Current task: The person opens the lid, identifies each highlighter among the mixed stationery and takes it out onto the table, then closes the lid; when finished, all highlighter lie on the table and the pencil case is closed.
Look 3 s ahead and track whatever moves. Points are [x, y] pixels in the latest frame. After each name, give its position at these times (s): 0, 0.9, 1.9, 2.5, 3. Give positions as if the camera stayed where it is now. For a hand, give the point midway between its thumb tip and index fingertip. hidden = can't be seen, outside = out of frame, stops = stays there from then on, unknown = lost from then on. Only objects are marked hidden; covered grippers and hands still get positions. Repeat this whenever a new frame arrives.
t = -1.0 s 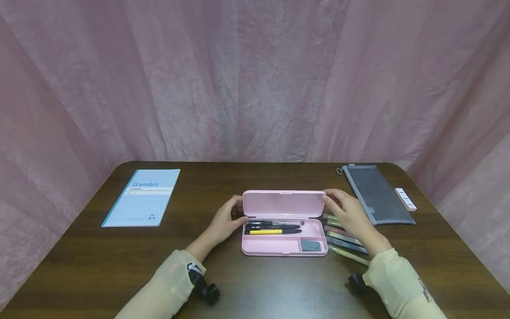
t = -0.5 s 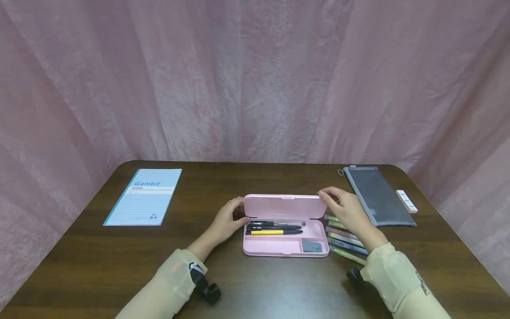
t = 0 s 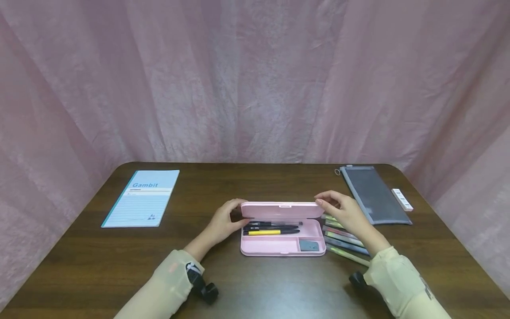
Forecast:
left hand: [247, 212] [255, 232] [258, 237] stops
right hand: [313, 200] [314, 224] [304, 234] stops

